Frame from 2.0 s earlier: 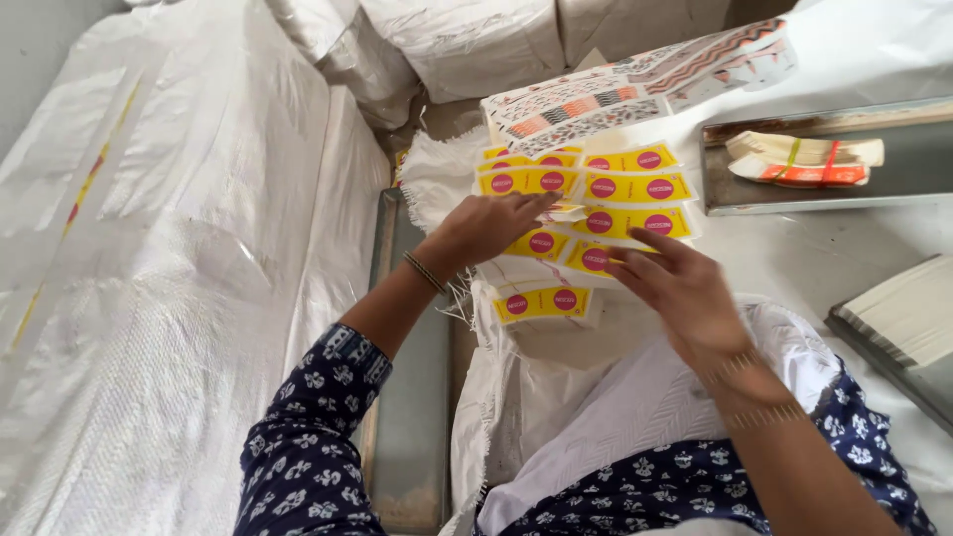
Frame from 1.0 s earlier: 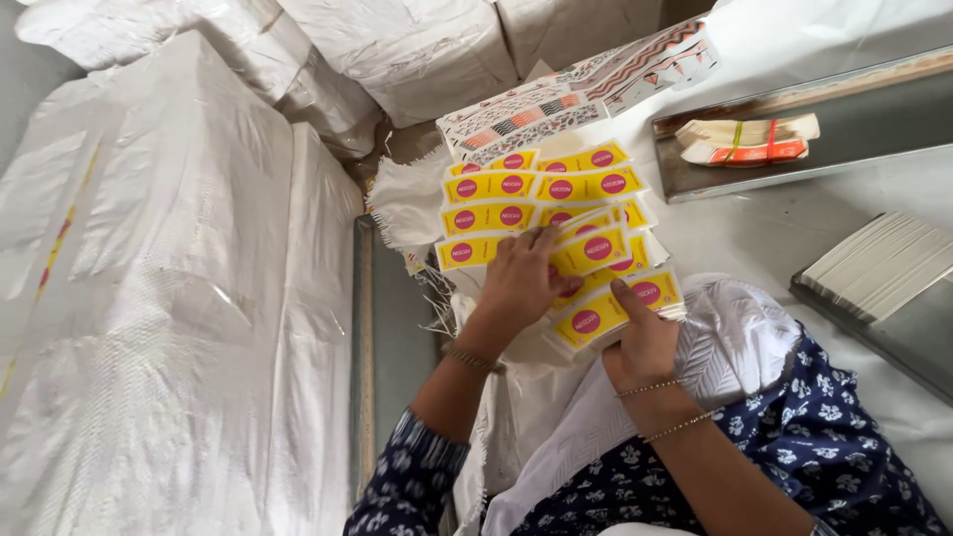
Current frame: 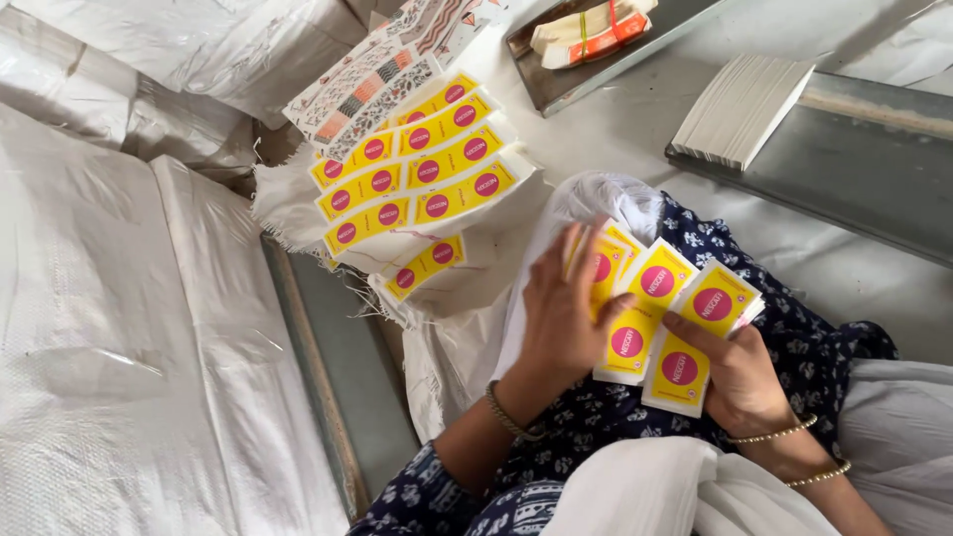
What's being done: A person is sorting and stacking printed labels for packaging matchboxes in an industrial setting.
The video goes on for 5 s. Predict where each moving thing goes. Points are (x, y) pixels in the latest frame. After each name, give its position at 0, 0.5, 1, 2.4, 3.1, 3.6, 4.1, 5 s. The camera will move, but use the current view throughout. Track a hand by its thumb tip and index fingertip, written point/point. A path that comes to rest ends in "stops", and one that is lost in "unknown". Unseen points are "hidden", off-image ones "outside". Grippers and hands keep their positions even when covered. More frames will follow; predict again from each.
bunch of yellow printed labels: (666, 316) (684, 325) (652, 328) (670, 297) (679, 287) (672, 284) (583, 246) (714, 285)
left hand: (622, 285)/(588, 219) (637, 303)/(627, 269) (607, 298)/(616, 286) (626, 302)/(617, 287) (648, 297)/(634, 280) (613, 274)/(609, 266) (552, 241)/(556, 234) (672, 270)/(673, 249)
right hand: (675, 321)/(674, 291) (666, 328)/(665, 311) (675, 329)/(678, 294) (696, 295)/(700, 297) (686, 298)/(710, 297) (714, 298)/(711, 293) (759, 281)/(755, 279) (728, 293)/(746, 266)

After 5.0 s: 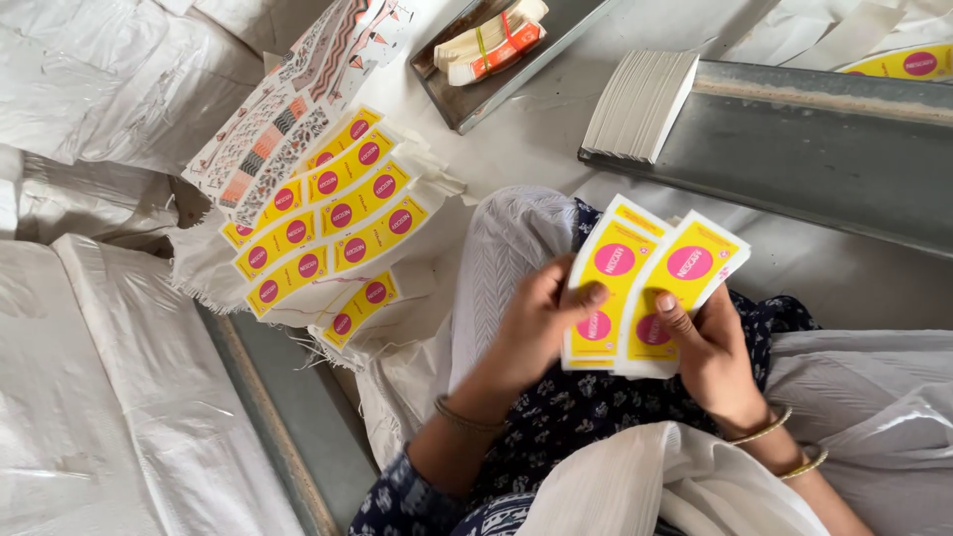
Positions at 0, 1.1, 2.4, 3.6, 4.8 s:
bunch of yellow printed labels: (648, 290) (638, 303) (627, 295) (533, 287) (547, 291)
left hand: (603, 286)/(603, 261) (601, 287)/(612, 276) (538, 274)/(546, 269) (511, 306)/(527, 257) (564, 324)/(504, 225)
right hand: (664, 296)/(677, 263) (649, 292)/(649, 278) (703, 284)/(691, 259) (542, 319)/(525, 239) (630, 269)/(597, 233)

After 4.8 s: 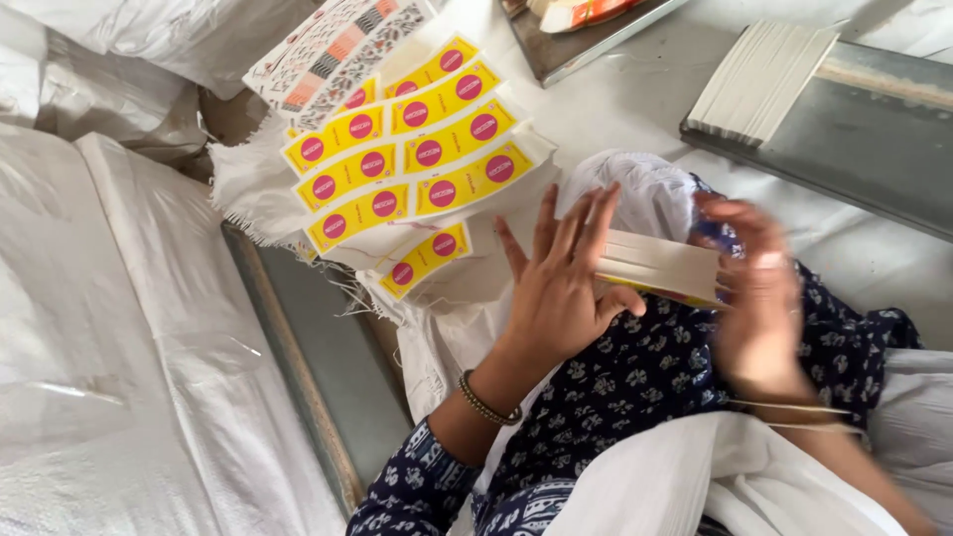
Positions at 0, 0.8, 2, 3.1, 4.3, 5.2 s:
bunch of yellow printed labels: (648, 265) (625, 252) (624, 245) (644, 247) (627, 226) (878, 115)
left hand: (655, 304)/(607, 188) (591, 255)/(586, 185) (570, 238)/(563, 176) (621, 218)/(619, 193) (590, 246)/(562, 182) (800, 70)/(804, 1)
right hand: (773, 252)/(719, 210) (657, 270)/(647, 222) (628, 274)/(646, 216) (767, 236)/(719, 189) (615, 247)/(643, 203) (863, 122)/(910, 118)

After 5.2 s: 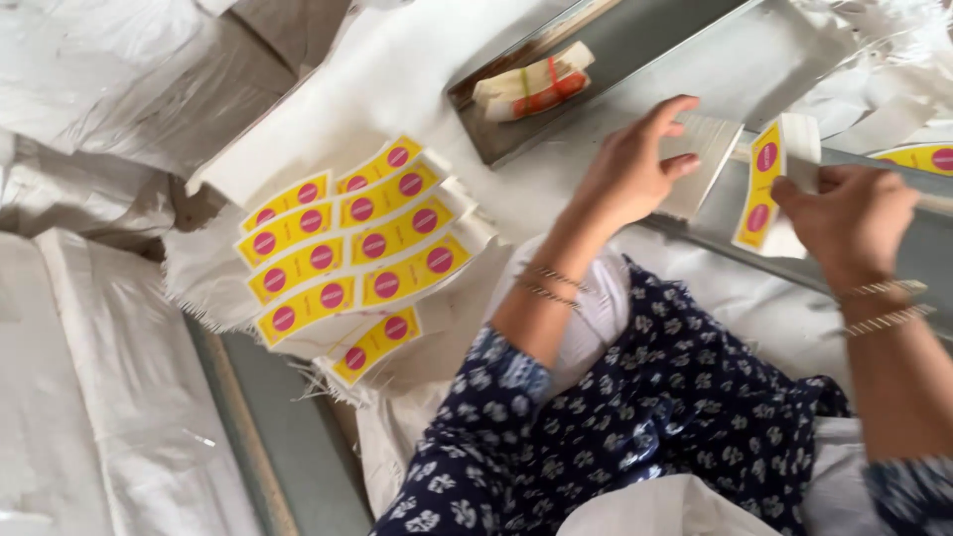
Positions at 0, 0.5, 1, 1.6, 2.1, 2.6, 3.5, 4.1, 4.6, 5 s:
bunch of yellow printed labels: (777, 185) (742, 174) (742, 171) (746, 171) (748, 157) hidden hidden hidden hidden hidden
bunch of yellow printed labels: (399, 234) (399, 234) (399, 234) (399, 234) (399, 234) (399, 234) (372, 231) (389, 220) (319, 251) (383, 217)
left hand: (694, 159)/(689, 101) (704, 221)/(728, 145) (692, 209)/(730, 151) (671, 208)/(717, 145) (715, 193)/(753, 138) (425, 285)/(370, 218) (407, 254)/(388, 217) (332, 269)/(297, 242) (323, 257)/(298, 224) (327, 255)/(302, 225)
right hand: (765, 192)/(806, 186) (762, 157)/(768, 162) (749, 185)/(770, 158) (738, 205)/(765, 157) (726, 187)/(759, 137) unknown

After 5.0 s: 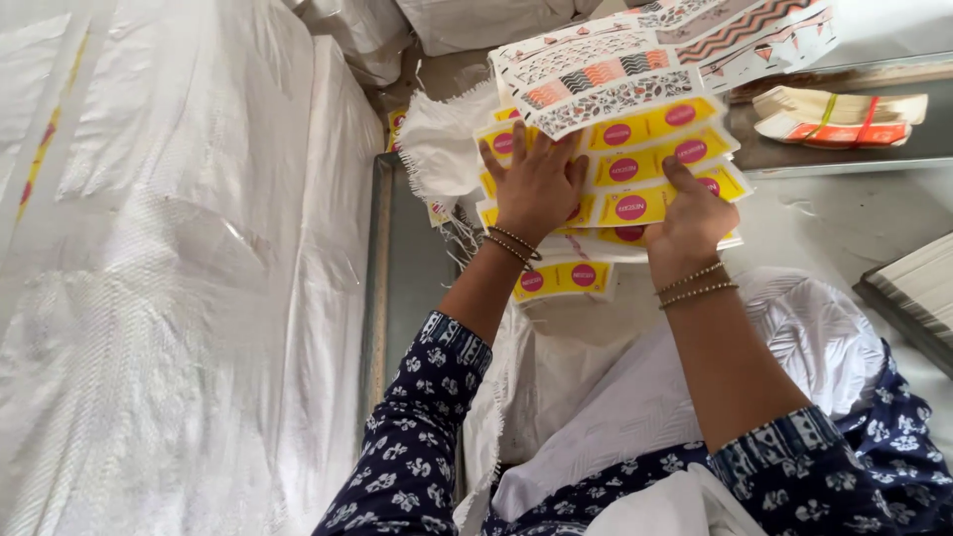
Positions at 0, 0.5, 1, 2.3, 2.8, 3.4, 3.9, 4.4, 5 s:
bunch of yellow printed labels: (658, 161) (627, 143) (665, 147) (867, 414) (914, 481) (915, 474) outside (889, 494) (885, 474)
left hand: (581, 162)/(579, 122) (583, 151)/(569, 99) (576, 151)/(572, 105) (754, 297)/(755, 294) (895, 415)/(855, 399) (814, 356)/(800, 339) outside/(950, 459) (930, 469)/(922, 439) (931, 452)/(910, 426)
right hand: (668, 151)/(694, 136) (632, 158)/(647, 139) (681, 149)/(704, 137) (923, 406)/(942, 362) outside outside outside outside/(935, 489) (949, 507)/(928, 476)

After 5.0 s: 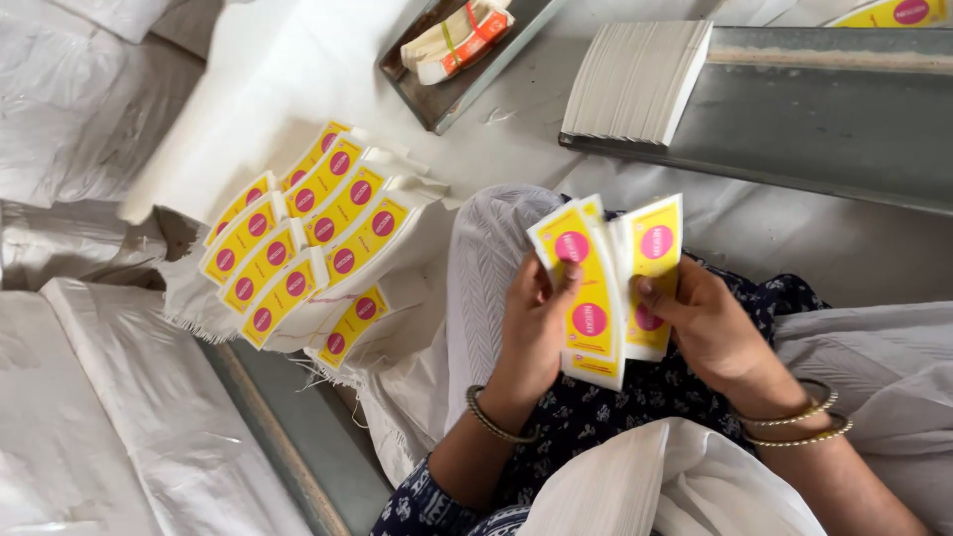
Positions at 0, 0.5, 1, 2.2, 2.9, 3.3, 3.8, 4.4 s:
bunch of yellow printed labels: (610, 286) (638, 279) (633, 253) (490, 274) (495, 273) (508, 271) (500, 290) (506, 272)
left hand: (583, 269)/(580, 250) (601, 280)/(593, 246) (547, 250)/(548, 211) (445, 294)/(441, 251) (410, 326)/(406, 261) (486, 255)/(474, 224) (481, 260)/(477, 226) (479, 287)/(477, 244)
right hand: (651, 275)/(636, 260) (669, 276)/(666, 265) (706, 259)/(705, 245) (531, 288)/(507, 245) (506, 289)/(515, 243) (538, 289)/(537, 220) (510, 309)/(503, 236) (525, 301)/(505, 242)

